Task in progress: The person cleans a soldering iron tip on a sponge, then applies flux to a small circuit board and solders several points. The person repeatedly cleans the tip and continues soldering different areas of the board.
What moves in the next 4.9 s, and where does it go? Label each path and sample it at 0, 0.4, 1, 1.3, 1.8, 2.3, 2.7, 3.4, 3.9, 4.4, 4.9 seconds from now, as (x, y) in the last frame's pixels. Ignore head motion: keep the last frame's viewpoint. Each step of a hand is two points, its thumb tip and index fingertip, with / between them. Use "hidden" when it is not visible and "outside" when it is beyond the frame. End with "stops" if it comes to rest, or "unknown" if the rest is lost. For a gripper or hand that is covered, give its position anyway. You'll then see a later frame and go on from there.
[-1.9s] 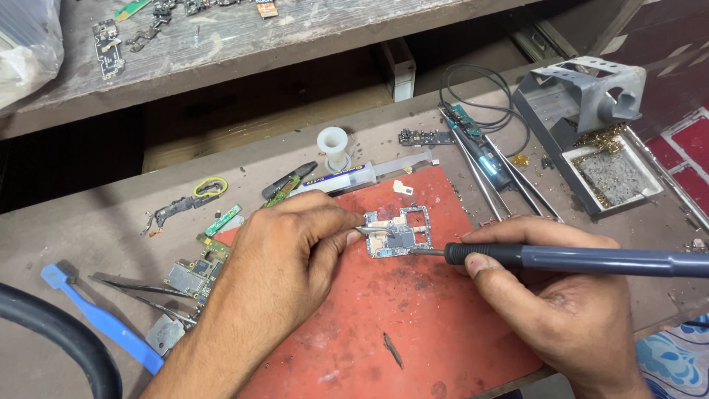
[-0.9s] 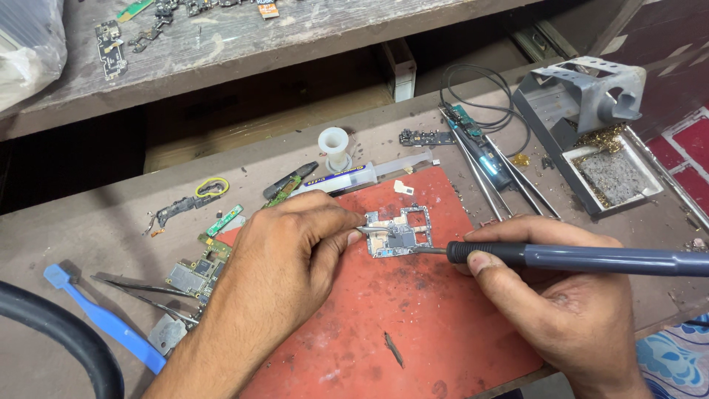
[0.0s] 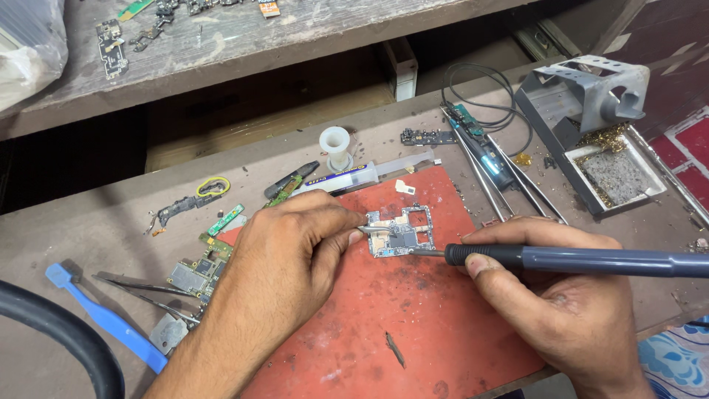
blue-grey soldering iron: (566, 259) (568, 256) (577, 250) (581, 251) (589, 253) (596, 245) stops
flux syringe: (363, 175) (363, 175) (363, 175) (375, 172) (416, 140) (365, 119) (366, 118) (393, 148) (389, 150) (392, 150) (400, 151)
silver curved tweezers: (369, 229) (369, 229) (344, 201) hidden hidden hidden hidden hidden hidden hidden hidden
left hand: (354, 237)/(353, 229) (353, 237)/(356, 223) (335, 221)/(334, 206) (355, 199)/(365, 167) (379, 189)/(395, 131) (378, 133)/(354, 58) (378, 151)/(336, 9) (402, 160)/(354, 49) (398, 160)/(354, 55) (403, 161)/(354, 54) (408, 165)/(374, 53)
right hand: (477, 263)/(471, 244) (480, 259)/(472, 243) (489, 250)/(478, 234) (487, 248)/(475, 230) (493, 247)/(481, 230) (507, 239)/(497, 219) (508, 238)/(496, 217) (511, 234)/(503, 220) stops

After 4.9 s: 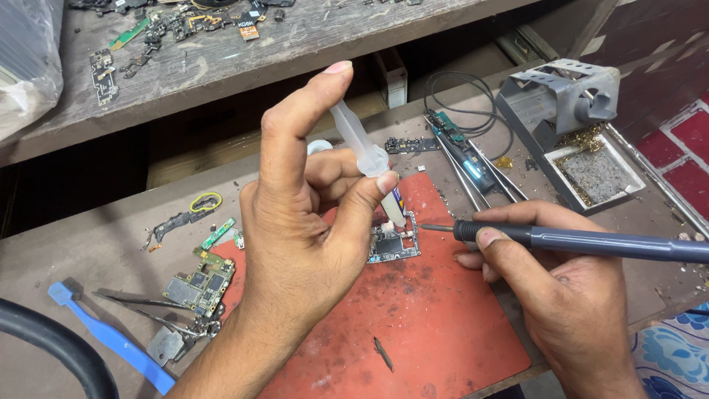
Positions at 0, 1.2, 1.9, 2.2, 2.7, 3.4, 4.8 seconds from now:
flux syringe: (372, 161) (385, 163) (382, 160) (384, 159) (377, 161) (376, 157) (353, 163)
left hand: (379, 174)/(334, 71) (381, 178)/(354, 86) (382, 174)/(349, 82) (383, 170)/(351, 81) (380, 173)/(340, 69) (378, 170)/(331, 73) (354, 172)/(307, 72)

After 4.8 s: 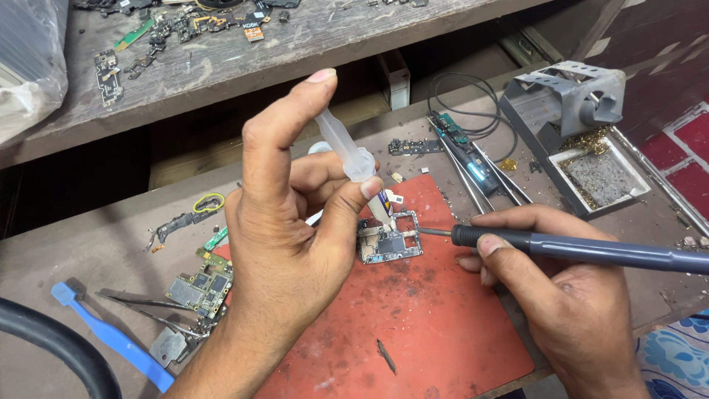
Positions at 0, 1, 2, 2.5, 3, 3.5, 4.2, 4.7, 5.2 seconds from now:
flux syringe: (358, 164) (346, 159) (364, 160) (364, 160) (348, 152) (346, 148) (348, 156) stops
left hand: (359, 173)/(314, 73) (345, 173)/(288, 81) (361, 173)/(327, 73) (359, 175)/(325, 76) (349, 161)/(302, 56) (346, 158)/(300, 60) (348, 165)/(301, 62) (342, 166)/(298, 64) (349, 172)/(303, 67)

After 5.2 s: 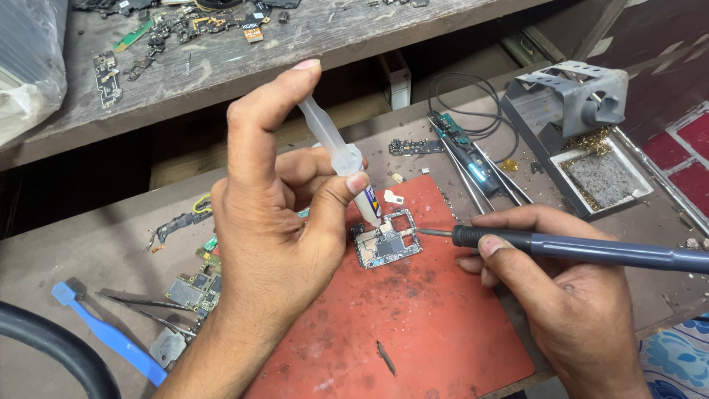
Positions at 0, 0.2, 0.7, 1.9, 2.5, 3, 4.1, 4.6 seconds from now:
flux syringe: (346, 160) (345, 160) (341, 155) (347, 156) (362, 164) (338, 152) (331, 125) (483, 181)
left hand: (347, 173)/(300, 68) (345, 173)/(296, 70) (336, 168)/(286, 70) (341, 167)/(291, 73) (357, 175)/(306, 77) (342, 166)/(263, 78) (340, 141)/(286, 72) (442, 180)/(468, 170)

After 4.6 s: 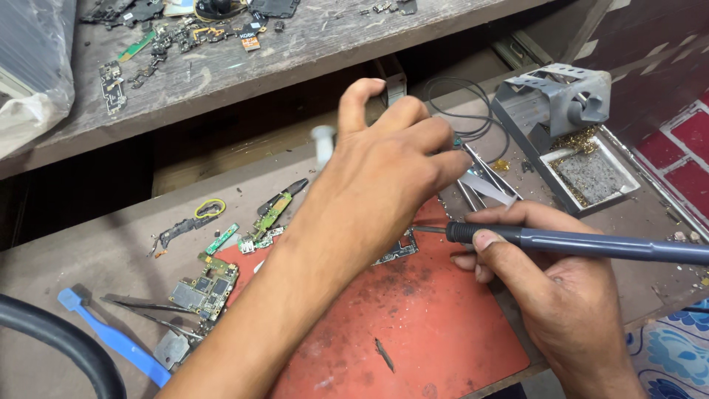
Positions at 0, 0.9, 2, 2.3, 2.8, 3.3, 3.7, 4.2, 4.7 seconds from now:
flux syringe: (470, 180) (432, 183) (432, 183) (409, 197) (498, 150) (508, 149) stops
small white plastic spool: (323, 145) (274, 158) (349, 151) (366, 143) (394, 129) (422, 115) (371, 147) (358, 152) (359, 152)
left hand: (430, 180)/(455, 170) (379, 159)/(409, 136) (350, 170)/(372, 128) (373, 200)/(405, 166) (468, 131)/(481, 126) (433, 127)/(443, 103) (373, 143)/(388, 123) (359, 165)/(374, 113) (359, 178)/(370, 113)
right hand: (483, 238)/(471, 226) (484, 241)/(470, 229) (480, 238)/(467, 227) (480, 239)/(467, 228) (483, 241)/(469, 228) (482, 242)/(466, 229) (481, 240)/(467, 229) (483, 238)/(469, 226) (494, 235)/(484, 206)

